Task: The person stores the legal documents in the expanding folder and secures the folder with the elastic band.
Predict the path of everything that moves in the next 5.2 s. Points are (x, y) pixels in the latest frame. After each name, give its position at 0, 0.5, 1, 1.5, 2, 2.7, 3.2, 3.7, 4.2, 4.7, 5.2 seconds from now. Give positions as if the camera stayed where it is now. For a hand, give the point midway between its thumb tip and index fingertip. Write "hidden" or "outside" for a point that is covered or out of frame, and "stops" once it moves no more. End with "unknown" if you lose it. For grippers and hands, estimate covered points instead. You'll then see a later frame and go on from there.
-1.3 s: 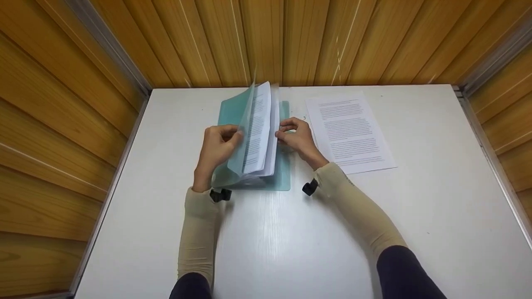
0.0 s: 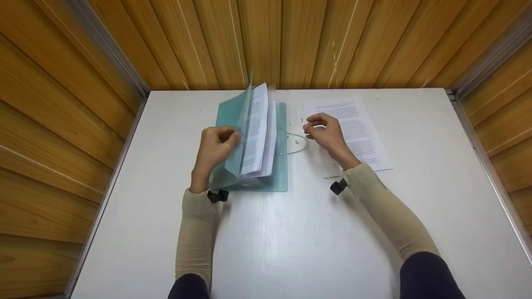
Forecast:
right hand: (310, 127) (328, 124) (346, 123) (359, 124) (372, 126) (379, 134) (377, 137) (377, 137) (378, 137) (382, 137) (384, 137)

